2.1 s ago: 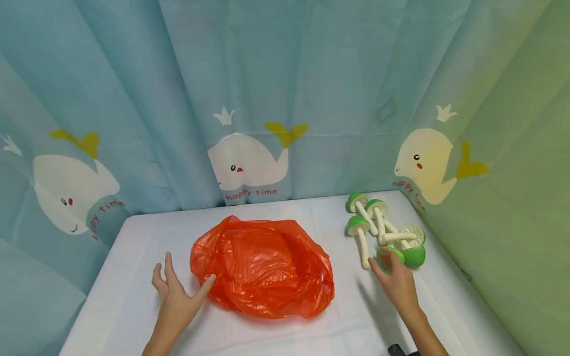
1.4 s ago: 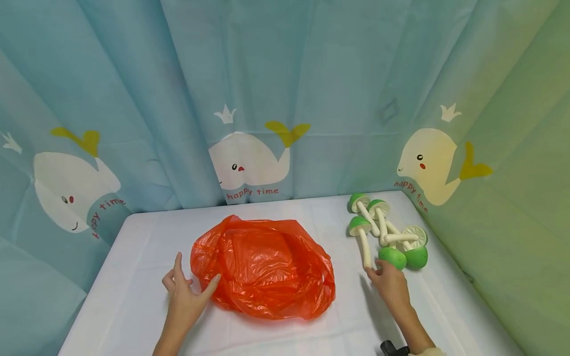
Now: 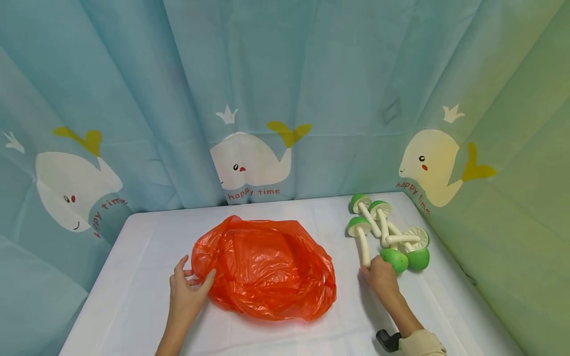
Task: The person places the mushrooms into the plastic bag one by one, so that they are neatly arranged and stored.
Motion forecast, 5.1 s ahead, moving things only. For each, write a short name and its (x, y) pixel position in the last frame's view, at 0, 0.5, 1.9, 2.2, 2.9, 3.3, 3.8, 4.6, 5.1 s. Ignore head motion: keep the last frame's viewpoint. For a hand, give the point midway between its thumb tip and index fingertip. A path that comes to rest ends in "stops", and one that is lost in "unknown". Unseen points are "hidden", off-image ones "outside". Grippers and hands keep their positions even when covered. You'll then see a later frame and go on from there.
green-capped toy mushroom: (362, 237) (358, 236) (354, 233) (354, 231) (347, 224) (343, 225) (338, 226) (316, 227) (296, 232)
right hand: (370, 270) (359, 262) (354, 255) (352, 254) (345, 252) (340, 253) (334, 255) (317, 260) (300, 266)

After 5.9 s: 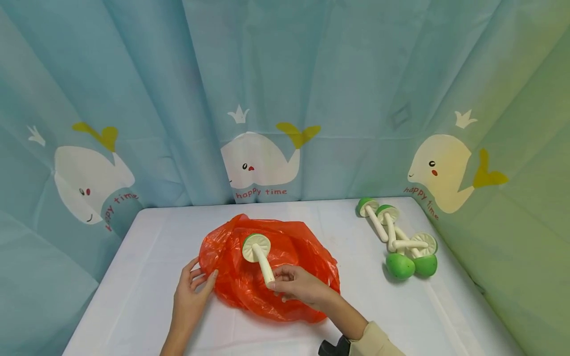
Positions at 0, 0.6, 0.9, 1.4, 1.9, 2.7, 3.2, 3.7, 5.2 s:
green-capped toy mushroom: (261, 257) (250, 248) (245, 243) (238, 245) (238, 249) (239, 253) stops
right hand: (267, 284) (248, 270) (244, 265) (237, 271) (235, 275) (240, 267) (250, 262) (256, 261) (353, 240)

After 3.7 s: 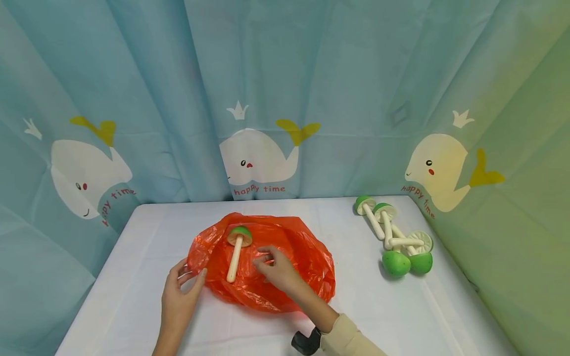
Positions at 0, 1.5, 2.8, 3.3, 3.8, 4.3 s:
right hand: (254, 257) (350, 237) (384, 236) (392, 236) (390, 239) (400, 236)

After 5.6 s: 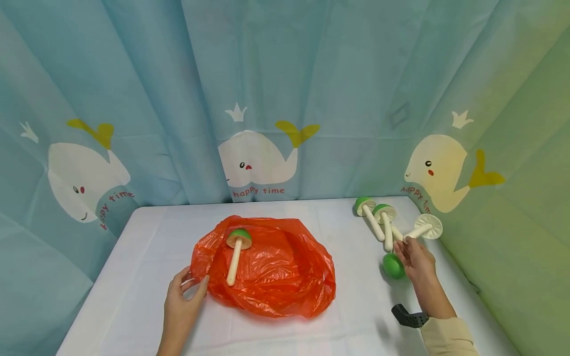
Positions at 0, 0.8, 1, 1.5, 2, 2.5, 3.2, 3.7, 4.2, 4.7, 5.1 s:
green-capped toy mushroom with wide gills: (422, 229) (390, 212) (382, 210) (361, 209) (346, 210) (319, 214) (271, 250) (269, 250) (264, 242) (256, 242) (257, 242)
right hand: (406, 239) (384, 230) (377, 230) (360, 231) (345, 234) (324, 243) (283, 277) (271, 271) (261, 261) (255, 263) (256, 261)

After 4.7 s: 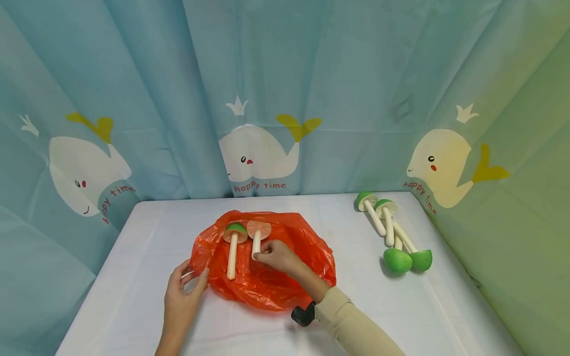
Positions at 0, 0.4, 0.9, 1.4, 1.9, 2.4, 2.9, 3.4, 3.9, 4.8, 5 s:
right hand: (256, 258) (257, 256) (255, 261) (261, 255) (275, 252) (299, 249) (335, 241) (373, 232) (394, 231) (391, 242) (389, 243)

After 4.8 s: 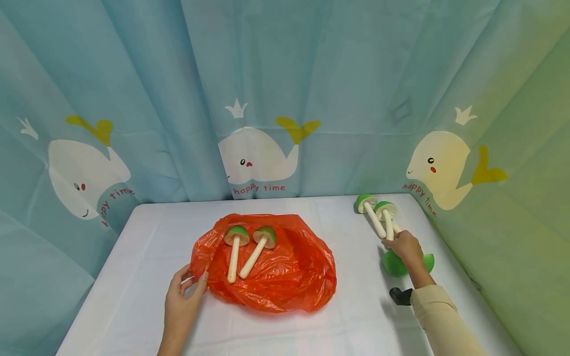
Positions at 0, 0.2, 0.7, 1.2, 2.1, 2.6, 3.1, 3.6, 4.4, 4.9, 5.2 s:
green-capped toy mushroom with curved stem: (388, 221) (388, 220) (387, 220) (387, 215) (389, 215) (394, 208) (380, 201) (355, 201) (301, 230) (291, 255) (298, 246)
right hand: (391, 244) (389, 245) (392, 244) (390, 235) (398, 221) (399, 218) (389, 215) (363, 225) (323, 258) (309, 271) (307, 263)

